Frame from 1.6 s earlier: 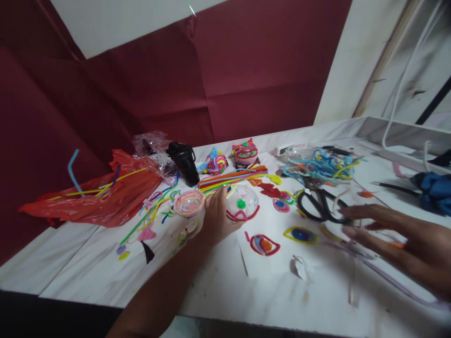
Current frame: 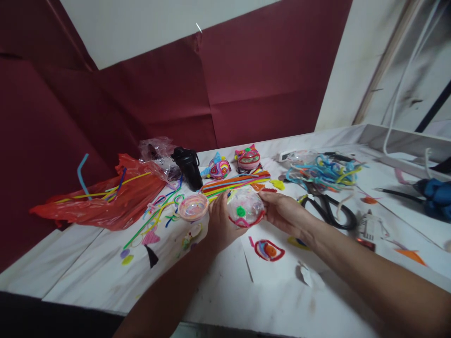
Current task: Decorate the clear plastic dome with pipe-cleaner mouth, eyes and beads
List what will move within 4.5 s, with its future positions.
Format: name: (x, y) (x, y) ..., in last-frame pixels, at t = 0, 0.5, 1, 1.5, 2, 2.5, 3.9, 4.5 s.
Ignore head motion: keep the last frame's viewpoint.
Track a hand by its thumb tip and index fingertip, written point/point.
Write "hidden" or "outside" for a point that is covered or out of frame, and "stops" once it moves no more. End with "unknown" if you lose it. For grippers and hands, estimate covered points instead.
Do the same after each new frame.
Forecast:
clear plastic dome with red pipe-cleaner mouth: (245, 207) (248, 201) (243, 206) (238, 205) (236, 206) stops
left hand: (248, 223)/(229, 191) (242, 218)/(220, 187) (224, 198)/(229, 198) (224, 198)/(230, 199) (223, 199)/(225, 202) (224, 199)/(225, 202) (238, 211)/(225, 200) (240, 210)/(225, 200)
right hand: (256, 193)/(253, 196) (256, 188)/(255, 189) (247, 189)/(247, 190) (244, 188)/(247, 193) (241, 209)/(244, 202) (242, 209)/(245, 204) (240, 215)/(238, 197) (240, 212)/(237, 194)

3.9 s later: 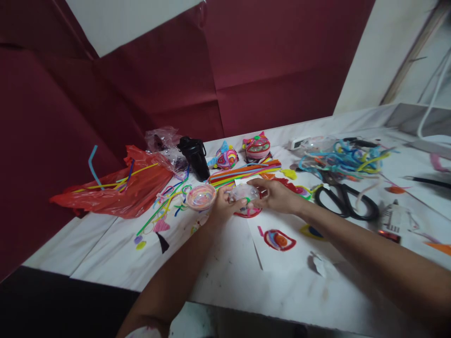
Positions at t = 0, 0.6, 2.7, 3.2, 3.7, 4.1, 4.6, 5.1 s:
left hand: (247, 200)/(232, 190) (249, 199)/(232, 189) (231, 185)/(228, 189) (233, 187)/(230, 189) (237, 191)/(230, 190) (240, 195)/(232, 189) (243, 200)/(233, 188) (244, 200)/(232, 188)

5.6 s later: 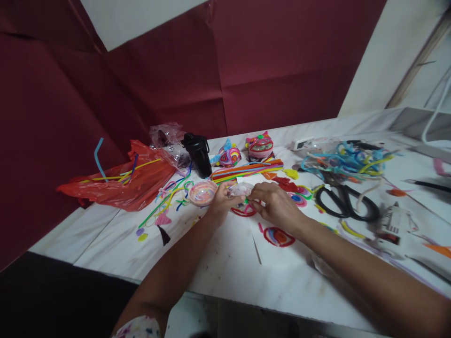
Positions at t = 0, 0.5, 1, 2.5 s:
right hand: (252, 199)/(249, 204) (251, 196)/(251, 185) (247, 202)/(252, 187) (252, 200)/(258, 184)

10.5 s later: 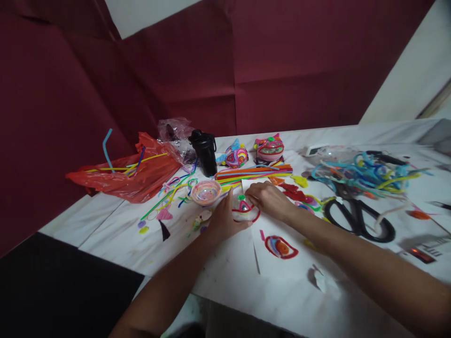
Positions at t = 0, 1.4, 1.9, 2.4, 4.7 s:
left hand: (250, 224)/(234, 188) (230, 198)/(232, 190) (243, 213)/(236, 191) (250, 223)/(238, 188) (243, 213)/(238, 201)

